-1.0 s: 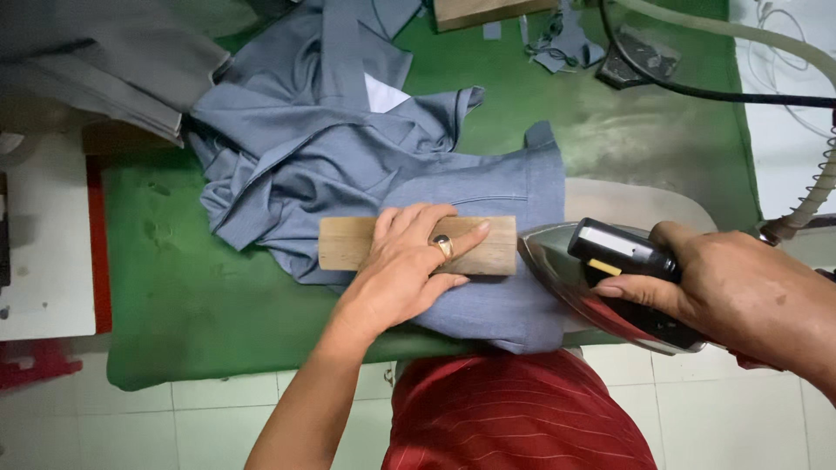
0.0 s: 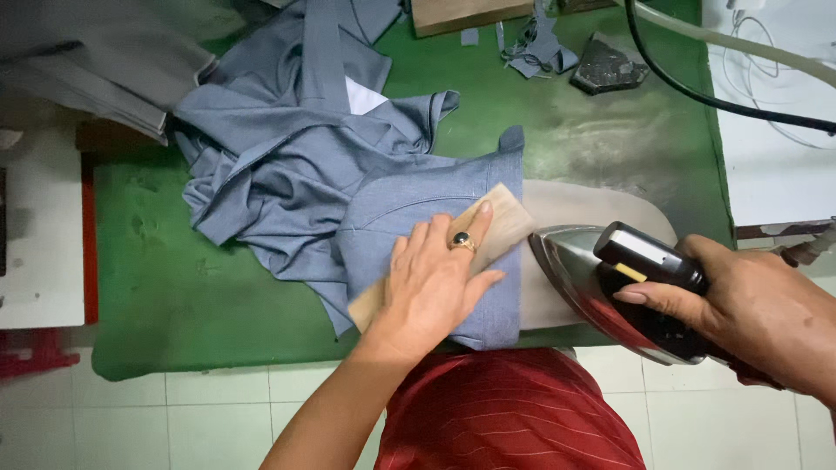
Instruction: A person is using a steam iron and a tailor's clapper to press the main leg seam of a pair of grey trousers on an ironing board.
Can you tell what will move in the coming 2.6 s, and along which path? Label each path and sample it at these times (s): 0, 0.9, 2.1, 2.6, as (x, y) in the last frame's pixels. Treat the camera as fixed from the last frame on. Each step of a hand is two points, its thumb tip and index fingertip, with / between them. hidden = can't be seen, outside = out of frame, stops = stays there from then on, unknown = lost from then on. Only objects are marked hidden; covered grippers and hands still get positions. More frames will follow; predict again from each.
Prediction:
steam iron with black handle: (640, 292) (436, 284) (541, 229) (628, 231)
wooden tailor's clapper: (441, 258) (488, 360) (409, 275) (474, 264)
left hand: (499, 282)/(487, 217) (546, 364)/(529, 314) (431, 259)/(376, 214) (513, 242)/(464, 192)
right hand: (623, 297)/(689, 300) (398, 342)/(427, 261) (490, 256)/(543, 213) (601, 243)/(655, 216)

